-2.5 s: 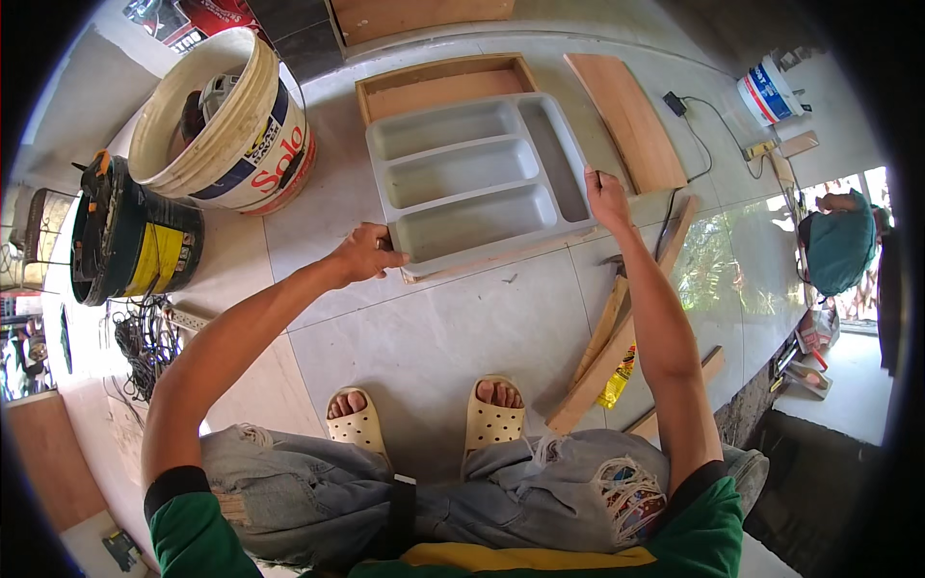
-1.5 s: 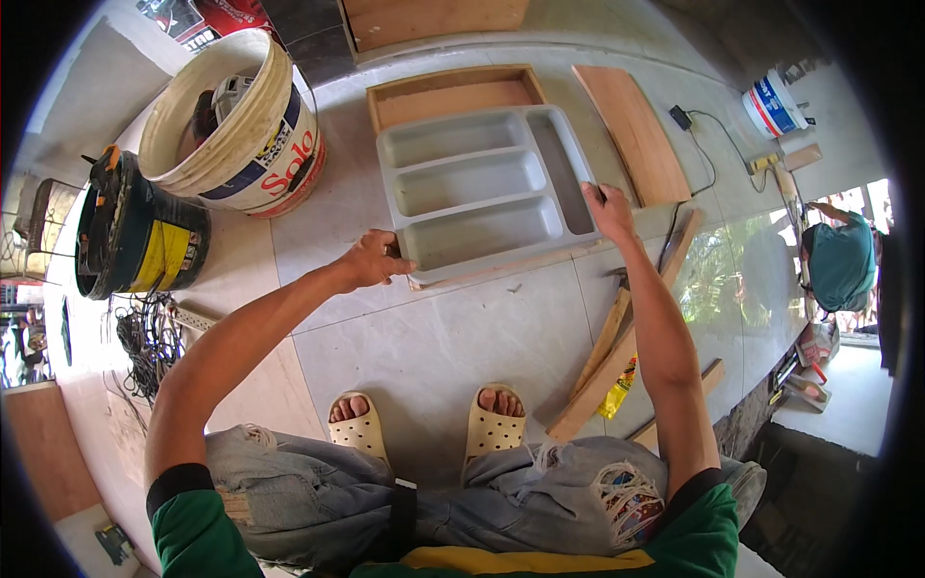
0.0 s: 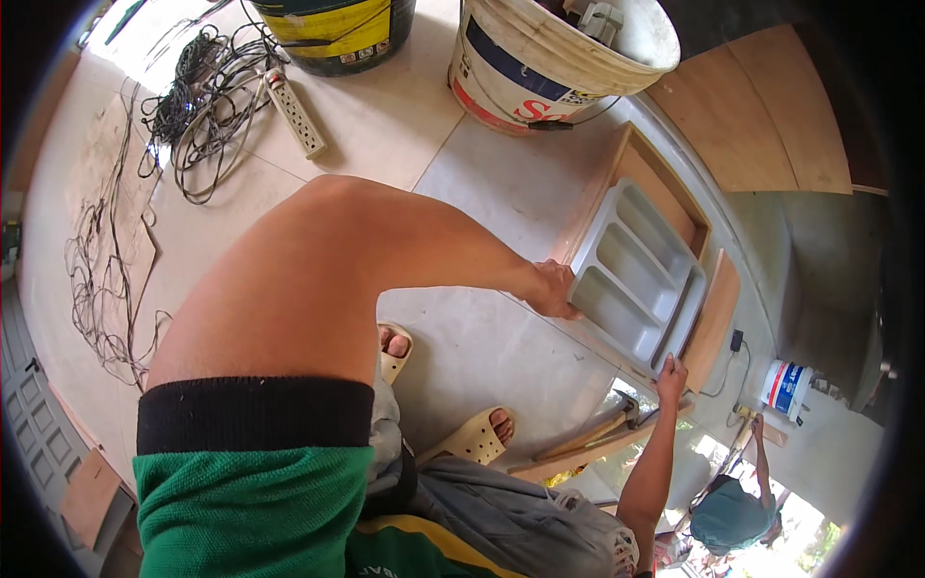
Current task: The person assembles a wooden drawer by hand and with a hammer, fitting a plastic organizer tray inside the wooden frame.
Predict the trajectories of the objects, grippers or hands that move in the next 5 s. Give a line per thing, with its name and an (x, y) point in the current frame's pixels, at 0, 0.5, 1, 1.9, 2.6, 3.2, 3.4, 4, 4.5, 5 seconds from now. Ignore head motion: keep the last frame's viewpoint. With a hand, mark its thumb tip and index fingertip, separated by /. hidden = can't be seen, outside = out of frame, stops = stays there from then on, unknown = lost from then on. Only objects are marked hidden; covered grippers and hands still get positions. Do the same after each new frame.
left hand: (576, 322)/(555, 289) (605, 257)/(577, 246) (577, 275)/(561, 273) (567, 259)/(552, 254) (564, 245)/(545, 241) (573, 248)/(551, 240) (571, 257)/(551, 246) (534, 282)/(536, 261) (546, 273)/(535, 259) (557, 250)/(529, 250)
right hand: (668, 353)/(663, 361) (671, 353)/(664, 363) (668, 352)/(665, 358) (664, 345)/(656, 353) (665, 339)/(659, 347) (666, 339)/(661, 349) (662, 341)/(656, 353) (648, 371)/(650, 360) (626, 358)/(648, 361) (624, 359)/(645, 362)

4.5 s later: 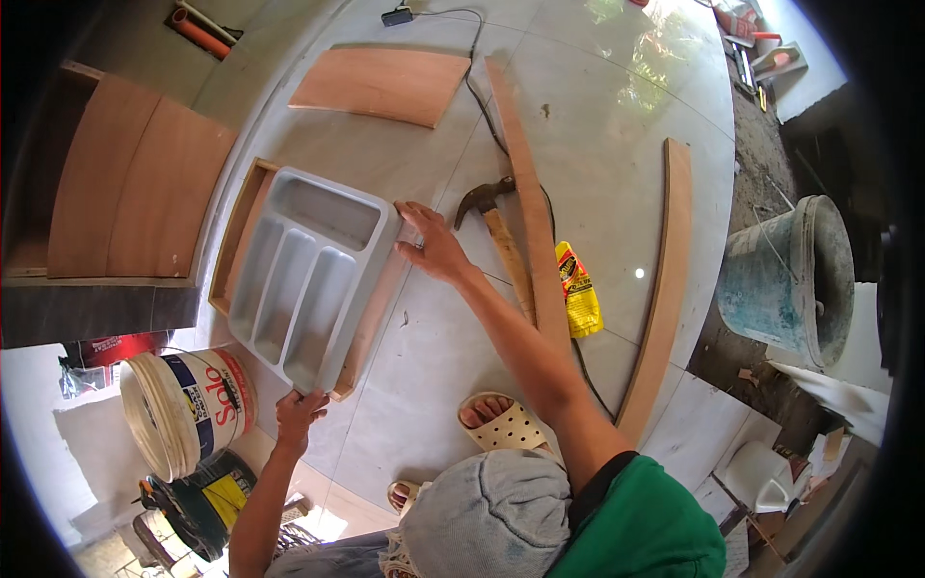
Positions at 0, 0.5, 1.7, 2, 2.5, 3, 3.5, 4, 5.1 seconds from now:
gray plastic organizer tray: (309, 277) (311, 277) (285, 319) (316, 269) (314, 276) stops
left hand: (320, 391)/(318, 392) (304, 377)/(320, 386) (306, 362)/(302, 356) (304, 362)/(315, 367) (306, 358)/(329, 369) (288, 353)/(297, 363) (284, 355)/(299, 371) (308, 372)/(317, 378) (310, 377)/(323, 384)
right hand: (399, 247)/(401, 205) (411, 238)/(408, 203) (448, 190)/(440, 163) (408, 161)/(420, 152) (374, 170)/(348, 161) (373, 172)/(364, 167) (389, 187)/(403, 190) (415, 216)/(407, 203) (422, 203)/(412, 187)

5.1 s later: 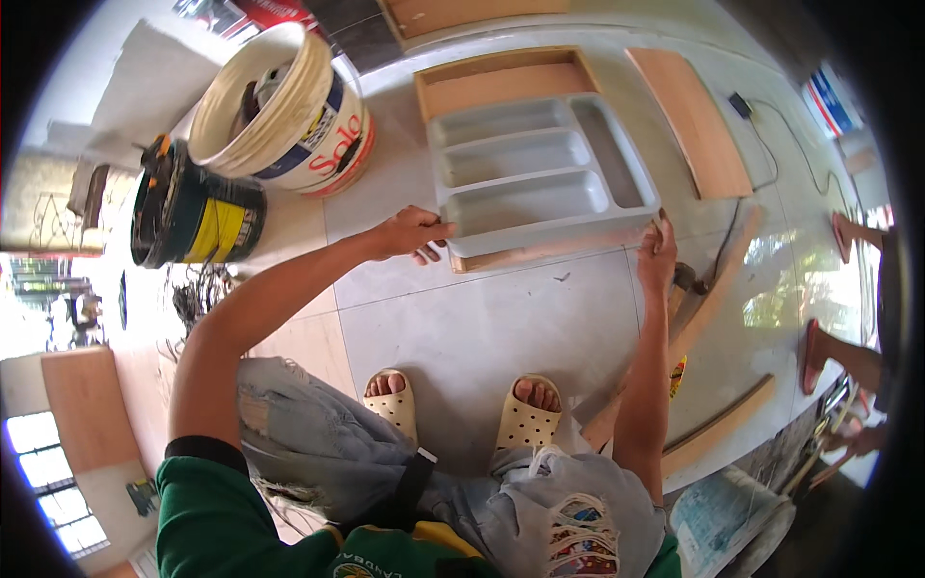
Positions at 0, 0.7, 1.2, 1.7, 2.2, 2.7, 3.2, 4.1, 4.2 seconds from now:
left hand: (454, 228)/(444, 242) (473, 229)/(456, 239) (476, 216)/(458, 220) (471, 216)/(460, 223) (471, 217)/(463, 219) (472, 217)/(463, 221) (475, 215)/(463, 221) (479, 204)/(461, 188) (478, 204)/(461, 189)
right hand: (652, 229)/(656, 212) (642, 195)/(671, 187) (651, 200)/(677, 187) (649, 206)/(675, 192) (645, 204)/(672, 191) (646, 204)/(670, 192) (647, 202)/(672, 191) (657, 204)/(679, 191) (657, 205)/(680, 192)

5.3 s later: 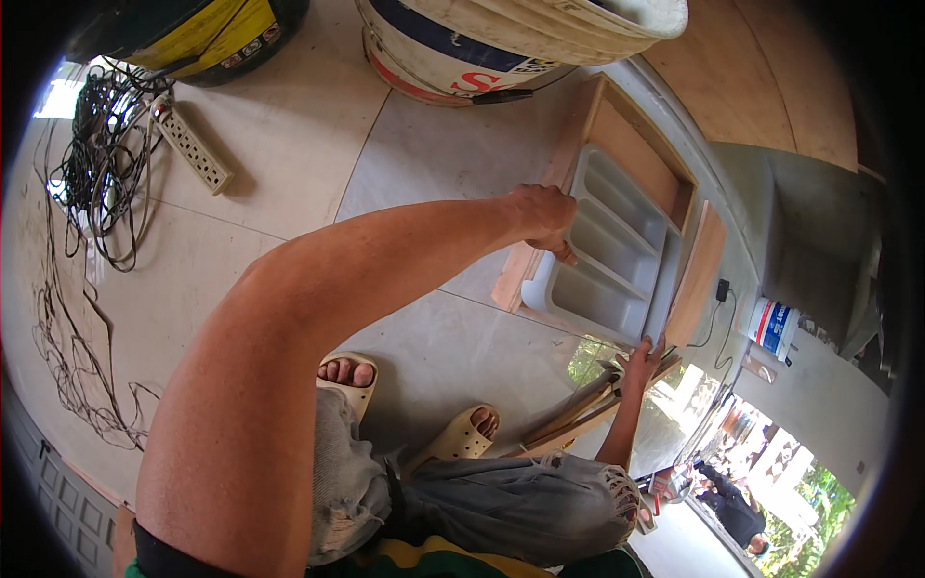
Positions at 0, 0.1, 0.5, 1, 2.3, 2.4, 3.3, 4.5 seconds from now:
gray plastic organizer tray: (607, 253) (607, 254) (608, 252) (607, 253) (607, 262) (613, 265) (620, 274) (622, 279)
left hand: (573, 268)/(553, 224) (573, 268)/(553, 224) (572, 266)/(550, 222) (573, 267)/(553, 222) (537, 287)/(520, 269) (523, 310)/(520, 273) (547, 257)/(513, 243) (544, 253)/(510, 256)
right hand: (646, 338)/(660, 334) (646, 338)/(660, 334) (647, 338)/(660, 334) (646, 340)/(662, 334) (649, 342)/(643, 332) (652, 335)/(642, 328) (640, 338)/(642, 322) (660, 338)/(646, 338)

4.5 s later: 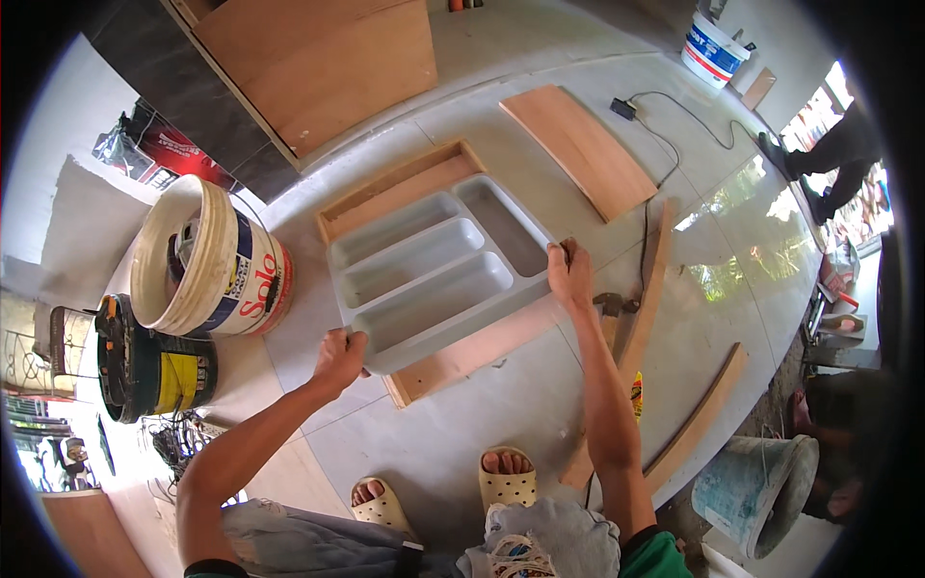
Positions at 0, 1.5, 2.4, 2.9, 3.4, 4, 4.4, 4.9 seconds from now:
gray plastic organizer tray: (438, 270) (429, 228) (422, 225) stops
left hand: (360, 333)/(361, 352) (404, 307)/(396, 275) (392, 303)/(401, 279) stops
right hand: (556, 241)/(560, 255) (519, 334)/(547, 305) (511, 252)/(519, 220) (511, 246)/(520, 215) (516, 275)/(535, 246) (499, 370)/(520, 367) stops

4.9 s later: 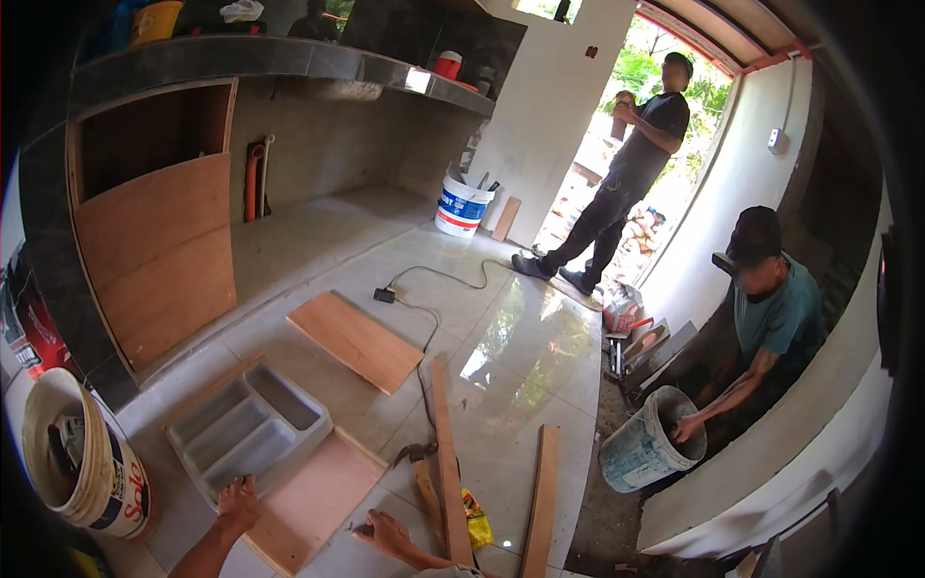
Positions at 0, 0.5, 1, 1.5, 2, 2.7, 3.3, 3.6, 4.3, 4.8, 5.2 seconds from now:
right hand: (354, 532)/(370, 524) (359, 533)/(376, 525) (357, 534)/(374, 525) (359, 534)/(374, 525) (335, 501)/(340, 479) (341, 574)/(336, 556) outside outside outside outside outside

